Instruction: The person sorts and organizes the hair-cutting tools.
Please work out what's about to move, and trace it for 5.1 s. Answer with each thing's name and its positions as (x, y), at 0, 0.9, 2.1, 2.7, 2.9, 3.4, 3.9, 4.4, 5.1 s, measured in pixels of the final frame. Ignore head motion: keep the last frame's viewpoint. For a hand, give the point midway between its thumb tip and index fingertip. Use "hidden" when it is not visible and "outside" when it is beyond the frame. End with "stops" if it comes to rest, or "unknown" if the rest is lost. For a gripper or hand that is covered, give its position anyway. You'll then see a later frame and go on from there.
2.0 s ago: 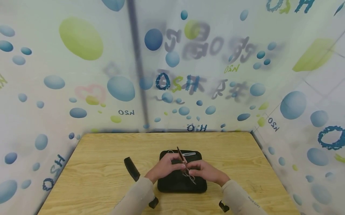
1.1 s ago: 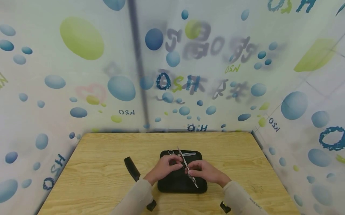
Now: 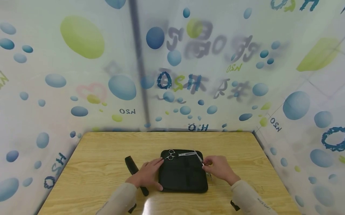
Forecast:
silver hair-cutting scissors: (203, 164) (204, 168) (202, 165) (201, 164) (200, 164) (199, 162) (195, 162) (191, 163) (191, 162)
right hand: (200, 166) (207, 174) (202, 168) (202, 165) (202, 164) (200, 163) (196, 163) (192, 163) (196, 162)

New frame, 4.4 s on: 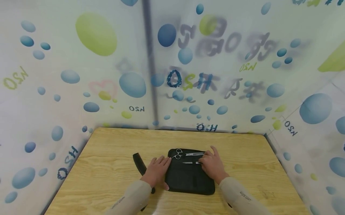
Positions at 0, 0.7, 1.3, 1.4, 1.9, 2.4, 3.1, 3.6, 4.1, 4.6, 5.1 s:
silver hair-cutting scissors: (198, 163) (198, 163) (198, 163) (197, 163) (196, 163) (193, 163) (191, 163) stops
right hand: (199, 163) (204, 163) (201, 163) (201, 163) (199, 164) (197, 164) (194, 163) stops

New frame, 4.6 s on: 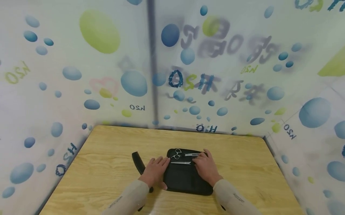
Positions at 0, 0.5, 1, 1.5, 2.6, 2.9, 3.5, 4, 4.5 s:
black comb: (142, 170) (142, 170) (142, 170) (142, 170) (142, 172) (141, 172) (135, 176) (134, 177) (132, 178)
left hand: (165, 173) (166, 174) (166, 174) (165, 172) (142, 175) (142, 176) (137, 179) stops
right hand: (191, 162) (191, 163) (194, 162) (204, 162) (212, 164) stops

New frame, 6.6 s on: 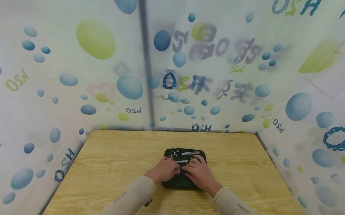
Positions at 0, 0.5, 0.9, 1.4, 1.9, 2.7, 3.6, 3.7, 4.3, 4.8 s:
black comb: (170, 169) (170, 170) (169, 168) (167, 169) (163, 171) (164, 173) (168, 176) (168, 176) (170, 177) (172, 177)
left hand: (176, 173) (174, 173) (172, 170) (169, 170) (165, 173) (165, 175) (169, 176) (170, 176) (172, 177) (174, 176)
right hand: (181, 172) (182, 171) (182, 171) (183, 170) (196, 165) (202, 170) (202, 176) stops

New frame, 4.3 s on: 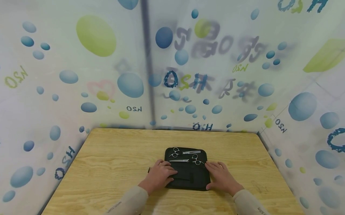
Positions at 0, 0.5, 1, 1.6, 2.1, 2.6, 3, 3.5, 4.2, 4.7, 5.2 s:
black comb: (171, 176) (173, 176) (175, 177) (176, 176) (176, 176) (176, 176) (178, 176) (180, 176) (183, 177) stops
left hand: (173, 176) (175, 176) (177, 176) (178, 176) (161, 172) (156, 173) (158, 174) (160, 174) (162, 175) stops

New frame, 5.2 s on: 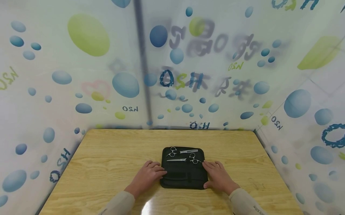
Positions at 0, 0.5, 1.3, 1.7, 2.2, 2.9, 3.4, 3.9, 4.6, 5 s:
left hand: (162, 175) (162, 174) (162, 174) (165, 174) (163, 174) (166, 174) (165, 175) (164, 177) (164, 170) (157, 159)

